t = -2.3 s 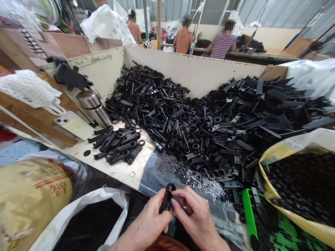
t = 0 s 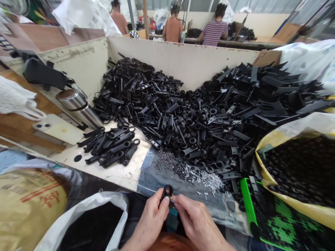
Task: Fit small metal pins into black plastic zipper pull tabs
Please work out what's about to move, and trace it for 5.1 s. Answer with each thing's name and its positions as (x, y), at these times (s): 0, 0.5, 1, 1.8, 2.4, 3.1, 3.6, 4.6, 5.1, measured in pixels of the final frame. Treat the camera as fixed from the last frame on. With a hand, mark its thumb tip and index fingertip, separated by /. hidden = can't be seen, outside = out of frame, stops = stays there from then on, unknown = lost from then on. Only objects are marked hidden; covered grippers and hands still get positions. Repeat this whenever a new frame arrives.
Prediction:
black plastic pull tab with ring end: (166, 195) (168, 195) (165, 188) (159, 175) (169, 184) (175, 203) (171, 193) (108, 146) hidden
black plastic pull tab with ring end: hidden hidden hidden hidden hidden hidden hidden (153, 140) (159, 190)
right hand: (177, 202)/(174, 213) (179, 205)/(173, 209) (211, 178)/(205, 172) (194, 149)/(195, 147) (174, 193)/(171, 195) (171, 197)/(172, 203) (172, 185)/(175, 189) (155, 145)/(157, 148) (184, 187)/(185, 195)

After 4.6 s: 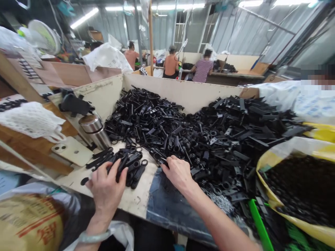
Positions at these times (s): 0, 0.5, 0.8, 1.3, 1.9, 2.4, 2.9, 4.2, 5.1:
black plastic pull tab with ring end: (161, 160) (172, 215) (181, 220) (182, 228) (179, 237) (186, 241) (172, 225) (172, 238) (163, 198)
small round black plastic cap: hidden hidden hidden (193, 213) (186, 221) (191, 235) (174, 222) hidden hidden
left hand: (122, 168)/(119, 162) (179, 202)/(175, 202) (188, 202)/(185, 206) (186, 209)/(189, 208) (180, 223)/(185, 219) (192, 239)/(198, 233) (176, 232)/(174, 212) (181, 240)/(181, 236) (163, 198)/(164, 196)
right hand: (164, 166)/(166, 169) (196, 211)/(198, 221) (202, 179)/(203, 179) (200, 210)/(191, 206) (193, 220)/(185, 222) (195, 232)/(188, 217) (176, 215)/(172, 211) (178, 232)/(170, 225) (203, 199)/(199, 202)

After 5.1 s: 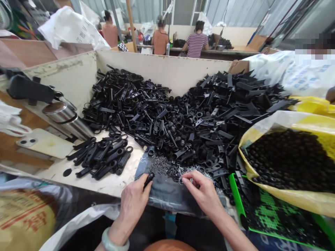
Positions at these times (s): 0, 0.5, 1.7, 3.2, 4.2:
black plastic pull tab with ring end: (148, 181) (147, 185) (163, 192) (179, 205) (175, 197)
thin metal pin: hidden (173, 178) (176, 190) (192, 198) (181, 202)
left hand: (148, 181)/(150, 179) (159, 181)/(157, 188) (178, 190)/(173, 197) (188, 210)/(188, 199) (181, 200)/(181, 204)
right hand: (184, 178)/(181, 181) (176, 179)/(175, 184) (179, 189)/(178, 193) (193, 198)/(189, 196) (186, 201)/(179, 199)

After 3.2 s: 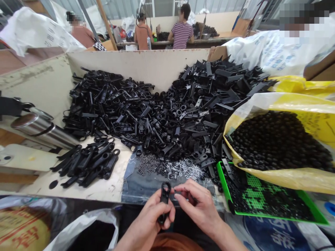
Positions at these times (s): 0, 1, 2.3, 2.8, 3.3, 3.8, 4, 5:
black plastic pull tab with ring end: (164, 202) (161, 195) (157, 193) (156, 191) (156, 191) (136, 190) (144, 190) (146, 191)
thin metal pin: (177, 193) (166, 199) (163, 196) (163, 193) (162, 193) hidden hidden hidden
left hand: (172, 206)/(174, 195) (166, 197)/(168, 201) (161, 191)/(164, 198) (160, 190)/(163, 199) (161, 190)/(161, 195) (143, 184)/(148, 189) (147, 182)/(151, 182) (153, 191)/(153, 176)
right hand: (177, 193)/(173, 192) (170, 197)/(164, 197) (172, 203)/(163, 202) (173, 202)/(165, 201) (173, 200)/(167, 205) (194, 186)/(185, 190) (200, 148)/(199, 148) (153, 183)/(152, 173)

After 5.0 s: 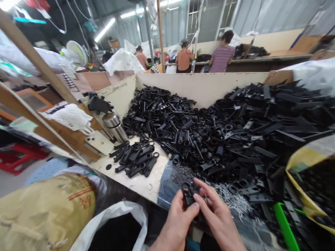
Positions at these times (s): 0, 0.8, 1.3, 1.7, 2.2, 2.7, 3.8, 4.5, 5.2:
black plastic pull tab with ring end: (189, 199) (193, 196) (191, 197) (200, 218) (201, 205) (155, 169) hidden hidden hidden
black plastic pull tab with ring end: hidden hidden hidden hidden hidden hidden hidden (208, 172) (177, 201)
left hand: (201, 201)/(197, 187) (191, 194)/(195, 185) (198, 197)/(199, 198) (202, 230)/(202, 214) (198, 211)/(202, 215) (157, 177)/(157, 174) (194, 177)/(200, 179) (211, 173)/(211, 161) (179, 182)/(186, 186)
right hand: (197, 194)/(193, 183) (201, 212)/(194, 198) (205, 205)/(196, 197) (198, 214)/(199, 216) (203, 199)/(204, 201) (187, 183)/(186, 170) (199, 169)/(199, 164) (222, 164)/(217, 160) (199, 166)/(193, 163)

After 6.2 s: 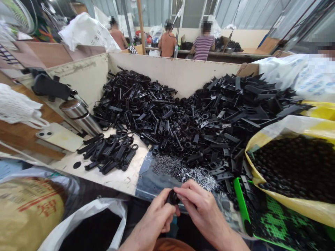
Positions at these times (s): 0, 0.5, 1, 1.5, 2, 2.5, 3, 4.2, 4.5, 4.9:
black plastic pull tab with ring end: (171, 200) (175, 215) (163, 203) (161, 207) (157, 219) (158, 220) (150, 178) (154, 182) (156, 184) (160, 180)
thin metal pin: hidden hidden hidden hidden hidden hidden hidden (167, 185) (184, 178) (172, 180)
small round black plastic cap: (175, 197) (178, 212) (167, 198) hidden hidden hidden hidden hidden hidden hidden
left hand: (175, 204)/(179, 197) (175, 217)/(184, 208) (165, 209)/(166, 197) (169, 208)/(168, 198) (167, 210)/(168, 207) (170, 211)/(169, 208) (151, 178)/(152, 178) (153, 182)/(155, 187) (156, 183)/(157, 188) (159, 181)/(162, 184)
right hand: (183, 193)/(172, 192) (181, 209)/(176, 196) (169, 193)/(166, 191) (163, 200)/(159, 193) (165, 206)/(159, 200) (167, 207)/(159, 200) (183, 185)/(178, 186) (168, 183)/(167, 186) (188, 179)/(186, 183) (176, 182)/(171, 183)

